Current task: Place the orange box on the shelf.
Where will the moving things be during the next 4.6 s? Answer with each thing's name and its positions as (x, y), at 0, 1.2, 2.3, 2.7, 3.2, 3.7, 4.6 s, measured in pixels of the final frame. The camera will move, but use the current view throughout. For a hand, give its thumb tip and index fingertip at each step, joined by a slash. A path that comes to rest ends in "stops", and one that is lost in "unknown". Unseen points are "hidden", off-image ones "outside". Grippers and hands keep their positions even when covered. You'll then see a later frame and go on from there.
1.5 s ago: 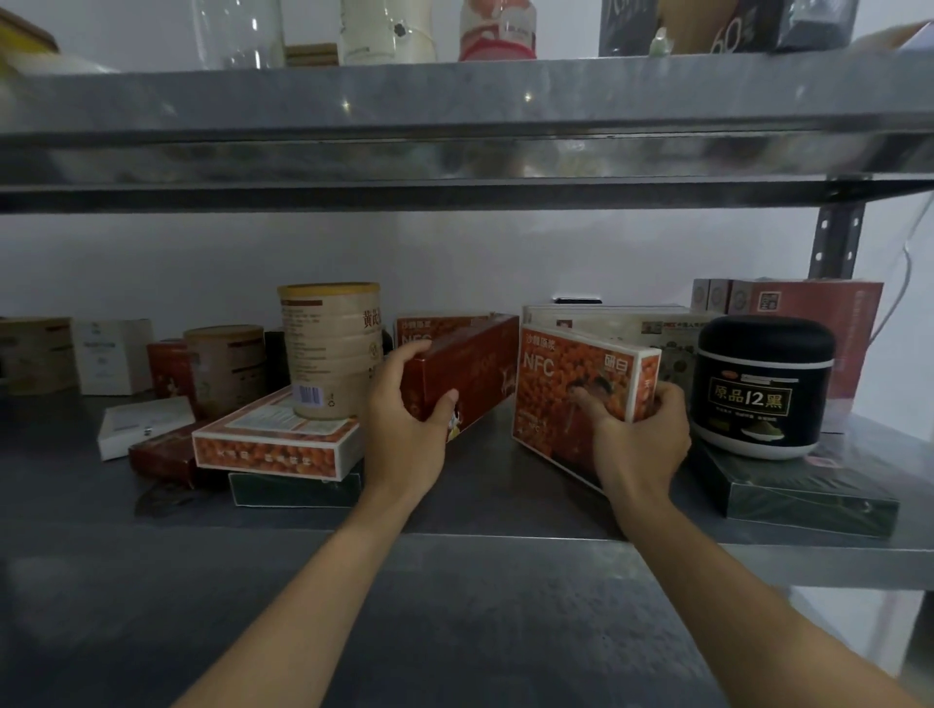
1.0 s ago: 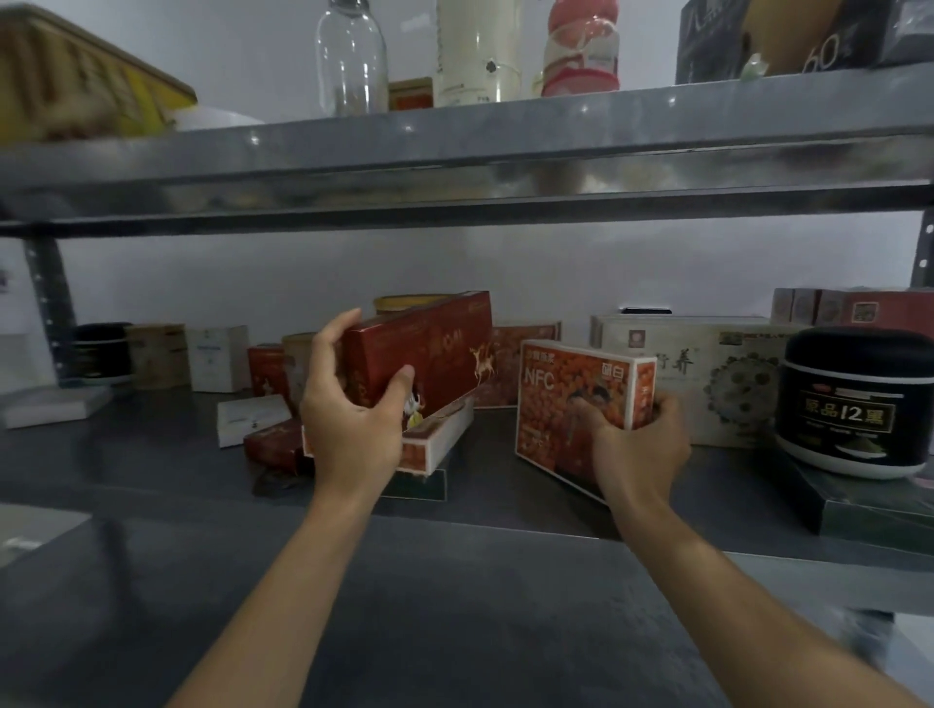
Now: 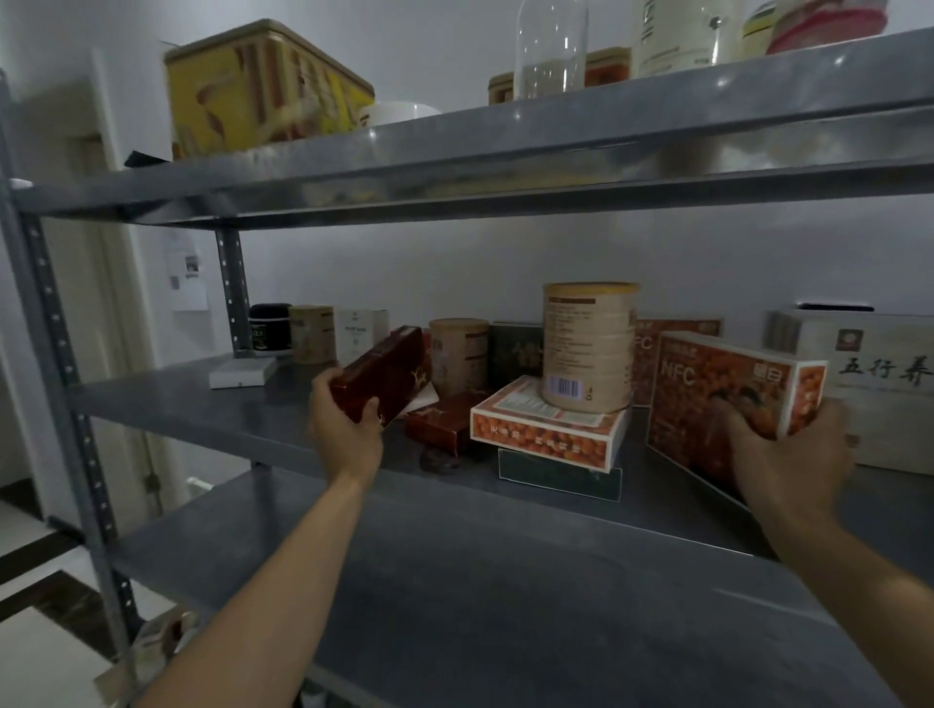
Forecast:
long red box: (382, 375) (419, 377) (377, 385) stops
orange NFC box: (730, 413) (709, 405) (703, 396) (697, 396) (700, 400) (717, 411) (831, 431)
orange NFC box: (549, 425) (549, 425) (549, 425) (549, 425) (549, 425) (570, 418) (688, 423)
tan can with yellow lid: (590, 346) (590, 346) (460, 337) (428, 363) stops
left hand: (375, 396)/(343, 369) (398, 392)/(379, 372) (510, 347)/(444, 307) (481, 378)/(410, 337) (452, 387)/(428, 366) (527, 398)/(481, 399) (652, 398)/(627, 358)
right hand: (719, 399)/(776, 400) (696, 402)/(748, 392) (695, 411)/(741, 396) (688, 408)/(735, 396) (693, 412)/(736, 397) (710, 419)/(755, 403) (829, 432)/(880, 423)

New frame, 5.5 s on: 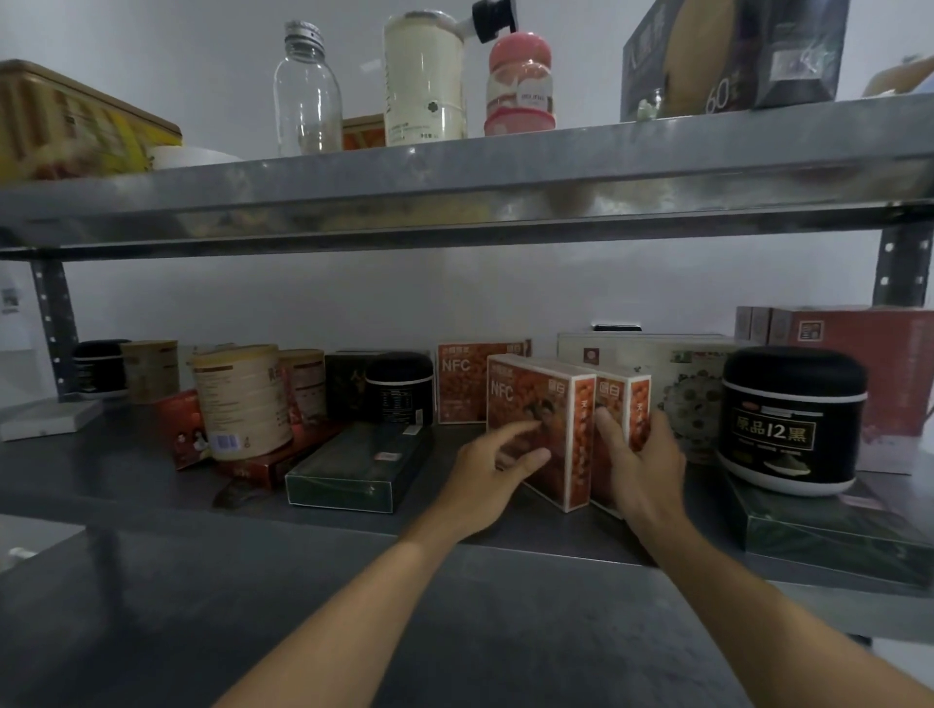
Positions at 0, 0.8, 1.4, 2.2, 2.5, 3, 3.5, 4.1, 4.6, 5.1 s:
orange NFC box: (620, 423) (608, 416) (493, 358) (487, 352) stops
orange NFC box: (539, 429) (528, 435) (489, 423) (486, 408) (489, 406) stops
left hand: (549, 451)/(541, 421) (512, 441)/(494, 398) (477, 439)/(462, 409) (461, 384)/(451, 344) (464, 327)/(457, 320) (482, 330)/(479, 333) (493, 335)/(490, 343) (492, 329)/(483, 344) (486, 311)/(484, 330) (492, 325)/(486, 341)
right hand: (602, 407)/(616, 412) (554, 449)/(588, 402) (520, 424)/(533, 382) (511, 434)/(520, 385) (496, 425)/(523, 379) (484, 410)/(512, 373) (479, 418)/(516, 372) (477, 417)/(511, 376) (479, 417)/(515, 381) (480, 417)/(516, 382)

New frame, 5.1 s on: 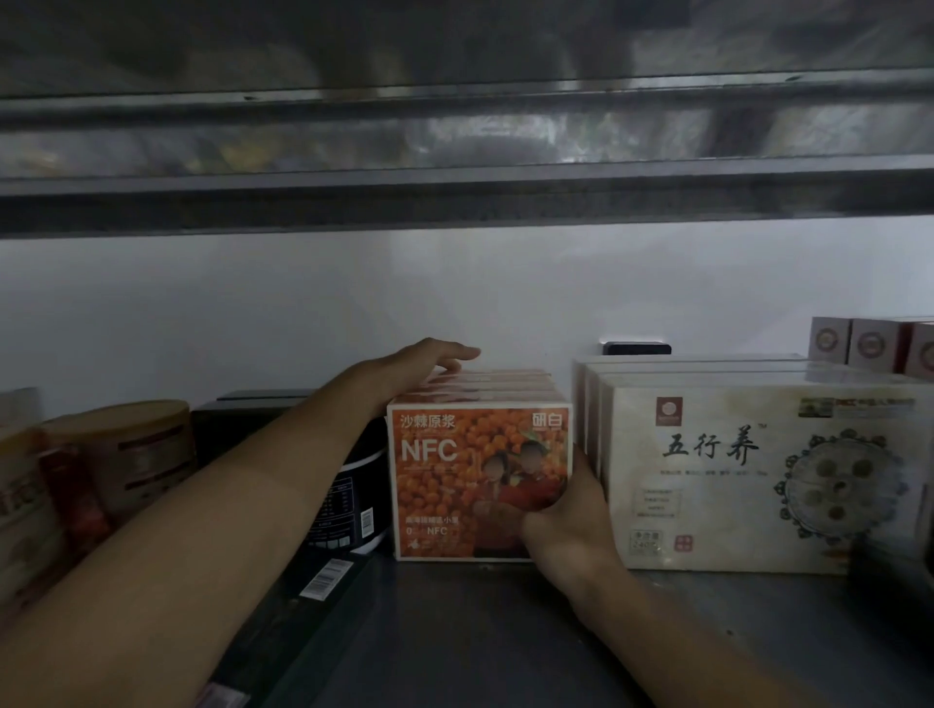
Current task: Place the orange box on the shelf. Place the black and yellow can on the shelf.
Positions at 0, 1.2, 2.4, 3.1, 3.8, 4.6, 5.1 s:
orange NFC box: (482, 396) (489, 394) (485, 393) (512, 396) hidden hidden hidden
orange NFC box: (480, 482) (482, 481) (483, 480) (484, 489) (498, 490) stops
black jar with gold label: outside outside outside outside outside (898, 532) (582, 666)
left hand: (476, 351)/(464, 375) (478, 379)/(468, 388) (462, 359)/(446, 366) (474, 377)/(468, 389) (693, 617)/(644, 561) (677, 642)/(624, 582) outside
right hand: (475, 515)/(524, 445) (480, 510)/(535, 438) (483, 502)/(547, 453) (526, 552)/(548, 518) outside outside outside/(715, 604)

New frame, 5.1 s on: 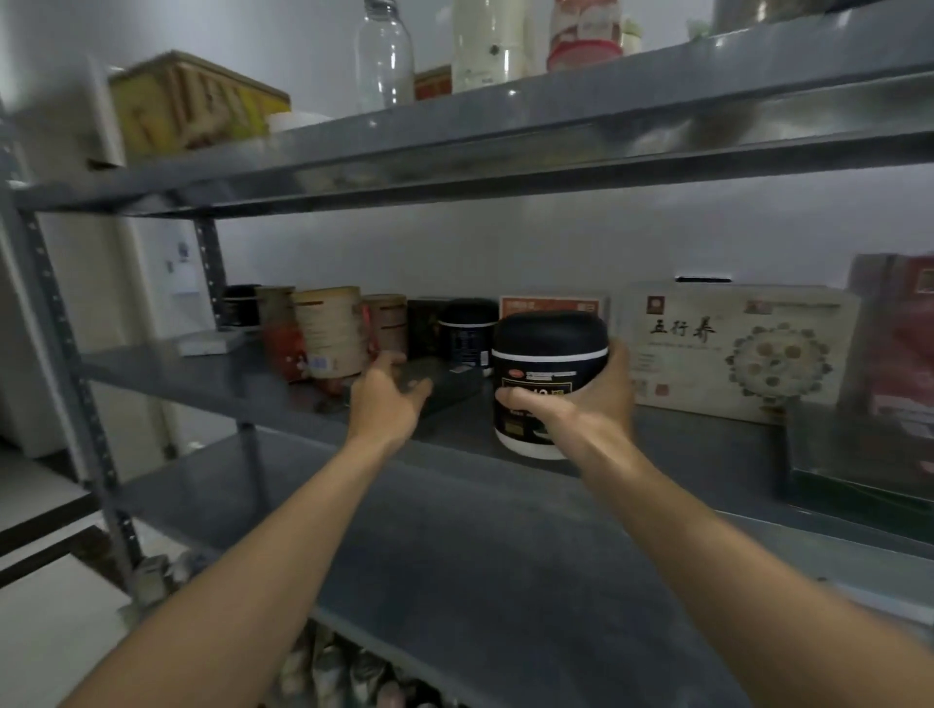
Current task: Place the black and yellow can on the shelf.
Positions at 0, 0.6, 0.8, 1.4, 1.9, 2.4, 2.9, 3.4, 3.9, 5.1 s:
tan can with yellow lid: (330, 331) (333, 326) (340, 330) (290, 354) outside outside outside outside outside outside
black jar with gold label: (549, 384) (474, 383) (478, 383) (445, 387) (308, 661) outside outside outside (76, 689) (18, 545)
left hand: (429, 377)/(404, 358) (371, 335)/(299, 298) (370, 331)/(295, 307) (324, 373)/(235, 303) outside outside outside outside outside outside
right hand: (498, 397)/(575, 336) (413, 391)/(490, 341) (418, 392)/(489, 343) (375, 412)/(463, 342) outside/(324, 593) outside outside outside/(120, 701) outside/(85, 632) outside/(26, 505)

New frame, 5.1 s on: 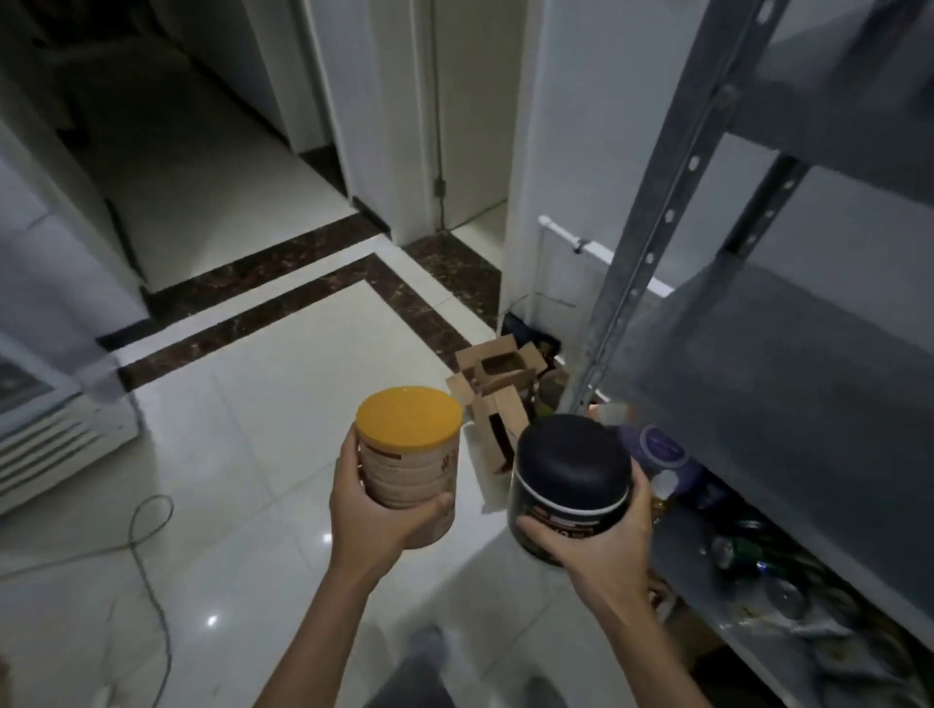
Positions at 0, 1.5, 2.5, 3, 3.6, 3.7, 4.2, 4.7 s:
tan can with yellow lid: (409, 464) outside outside outside outside stops
black jar with gold label: (571, 488) outside outside outside outside outside outside outside
left hand: (452, 501)/(374, 414) outside outside outside outside outside outside outside

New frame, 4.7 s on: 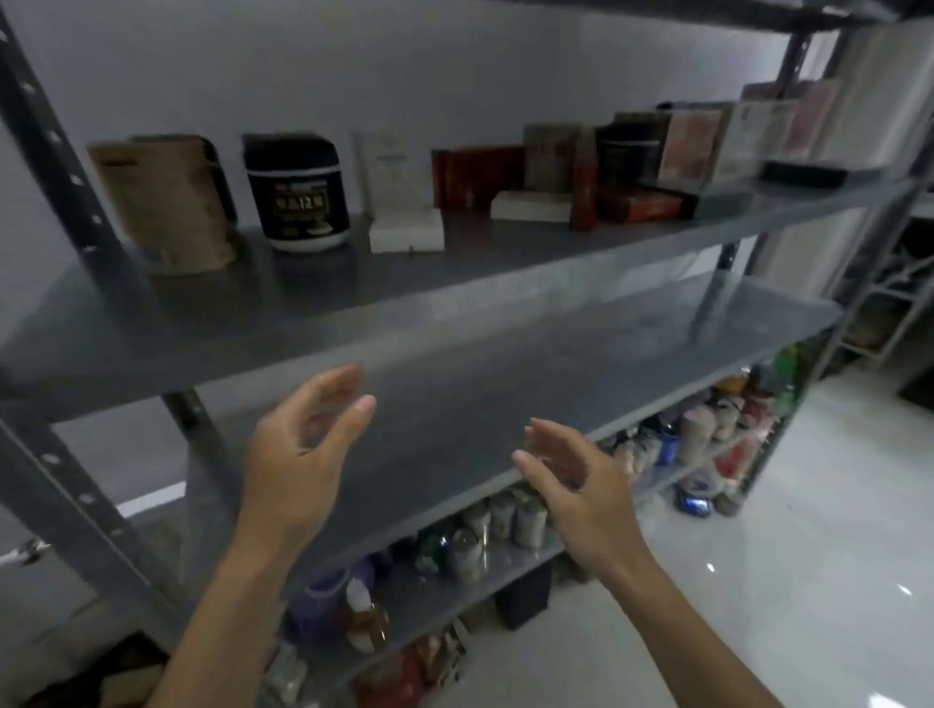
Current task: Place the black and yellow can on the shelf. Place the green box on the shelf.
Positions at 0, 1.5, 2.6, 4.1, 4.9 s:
dark green flat box: (822, 174) (822, 174) (822, 174) (753, 184) (730, 183)
left hand: (370, 400)/(368, 370) (788, 436)/(783, 425) (862, 206)/(864, 191) (799, 168)/(776, 156) (736, 196)/(704, 171)
right hand: (513, 456)/(520, 421) (904, 467)/(902, 461) (885, 217)/(875, 206) (814, 172)/(812, 144) (780, 167)/(788, 148)

